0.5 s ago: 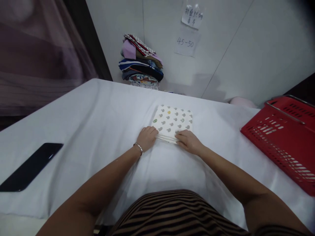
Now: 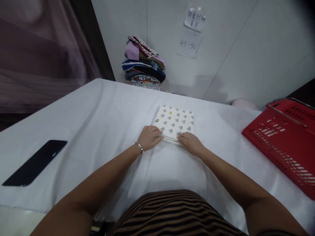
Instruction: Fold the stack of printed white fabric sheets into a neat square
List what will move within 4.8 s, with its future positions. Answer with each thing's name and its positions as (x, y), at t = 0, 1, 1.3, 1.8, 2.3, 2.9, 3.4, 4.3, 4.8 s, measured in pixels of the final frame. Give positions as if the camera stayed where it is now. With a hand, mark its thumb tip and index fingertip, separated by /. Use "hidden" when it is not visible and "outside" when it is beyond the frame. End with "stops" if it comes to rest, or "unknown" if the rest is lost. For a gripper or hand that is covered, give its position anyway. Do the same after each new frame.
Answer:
left hand: (161, 138)/(163, 134) (164, 136)/(163, 138) (163, 139)/(165, 138) (162, 136)/(165, 137) (161, 141)/(164, 139) (160, 137)/(164, 136) (155, 139)/(162, 137) (157, 144)/(163, 138) (160, 136)/(161, 140)
right hand: (181, 141)/(177, 140) (180, 141)/(178, 142) (180, 143)/(177, 141) (183, 142)/(176, 138) (180, 147)/(175, 142) (183, 146)/(177, 140) (182, 149)/(176, 140) (157, 116)/(159, 110) (169, 109)/(172, 106)

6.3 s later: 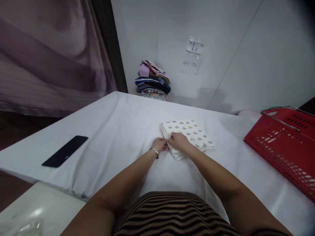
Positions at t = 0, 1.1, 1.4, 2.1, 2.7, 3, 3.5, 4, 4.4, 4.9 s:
left hand: (169, 139)/(166, 139) (168, 138)/(167, 139) (169, 140)/(168, 140) (169, 140)/(168, 140) (168, 139)/(168, 140) (167, 137)/(168, 141) (171, 137)/(166, 139) (172, 135)/(168, 138) (180, 134)/(177, 136) (178, 134)/(176, 138)
right hand: (169, 139)/(172, 140) (172, 139)/(172, 141) (174, 137)/(172, 135) (171, 140)/(172, 142) (170, 141)/(170, 142) (170, 141)/(169, 142) (183, 139)/(183, 137) unknown

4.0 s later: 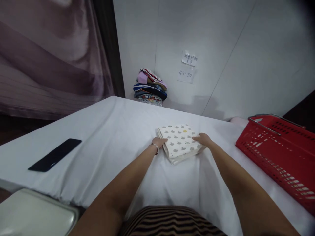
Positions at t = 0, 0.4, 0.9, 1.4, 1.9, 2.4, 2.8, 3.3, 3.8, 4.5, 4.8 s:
folded white printed fabric: (180, 142) (184, 138) stops
left hand: (168, 140)/(164, 142) (176, 138)/(172, 141) (174, 139)/(172, 142) (174, 139)/(172, 142) (173, 140)/(173, 143) (173, 140)/(173, 142) (172, 139)/(173, 142) (173, 139)/(173, 141) (172, 140)/(173, 142) (172, 139)/(173, 142) (171, 137)/(172, 140)

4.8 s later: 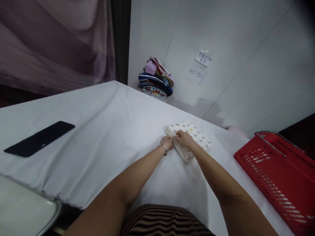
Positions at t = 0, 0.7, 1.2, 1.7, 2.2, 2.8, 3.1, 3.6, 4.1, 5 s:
folded white printed fabric: (188, 139) (187, 139) (188, 139) (187, 138) (185, 138) (181, 132) (184, 132) stops
left hand: (174, 138)/(174, 142) (174, 139)/(174, 142) (174, 139)/(173, 142) (172, 140)/(173, 141) (171, 124)/(169, 123) (164, 131)/(161, 129) (171, 133)/(170, 132) (174, 137)/(173, 140) (177, 141)/(178, 143) (178, 140)/(176, 142)
right hand: (176, 137)/(176, 136) (175, 132)/(172, 132) (173, 133)/(172, 134) (171, 135)/(170, 129) (207, 141)/(211, 138) (194, 124)/(196, 120) (196, 135)/(193, 135) (193, 145)/(190, 146) stops

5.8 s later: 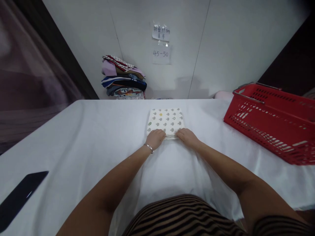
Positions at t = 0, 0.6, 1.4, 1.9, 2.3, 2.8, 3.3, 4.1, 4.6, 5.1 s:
left hand: (165, 136)/(164, 137) (164, 136)/(166, 133) (163, 135)/(163, 137) (158, 137)/(162, 136) (157, 139)/(161, 138) (161, 137)/(162, 137) (161, 138)/(162, 137) (160, 138)/(162, 139) (157, 139)/(158, 138) (156, 140)/(157, 140)
right hand: (178, 136)/(176, 136) (180, 136)/(176, 134) (180, 137)/(177, 137) (182, 137)/(177, 135) (182, 139)/(177, 137) (180, 138)/(177, 136) (181, 136)/(176, 134) (181, 136)/(178, 136) (181, 137)/(177, 137) (167, 141)/(164, 131)

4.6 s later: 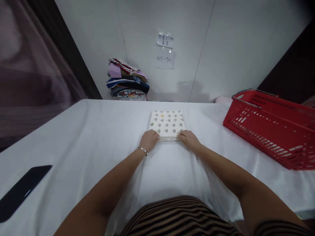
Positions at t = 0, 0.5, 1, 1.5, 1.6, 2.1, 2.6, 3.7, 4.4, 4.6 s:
left hand: (158, 138)/(159, 138) (158, 140)/(158, 140) (161, 131)/(160, 125) (163, 125)/(161, 121) (163, 122)/(160, 117) unknown
right hand: (181, 138)/(178, 138) (168, 141)/(165, 131) (167, 126)/(168, 119) (171, 124)/(175, 119) (171, 124)/(174, 119) (171, 116)/(173, 111) (177, 124)/(177, 120) (166, 136)/(164, 136) (162, 135)/(161, 137) (161, 136)/(161, 137)

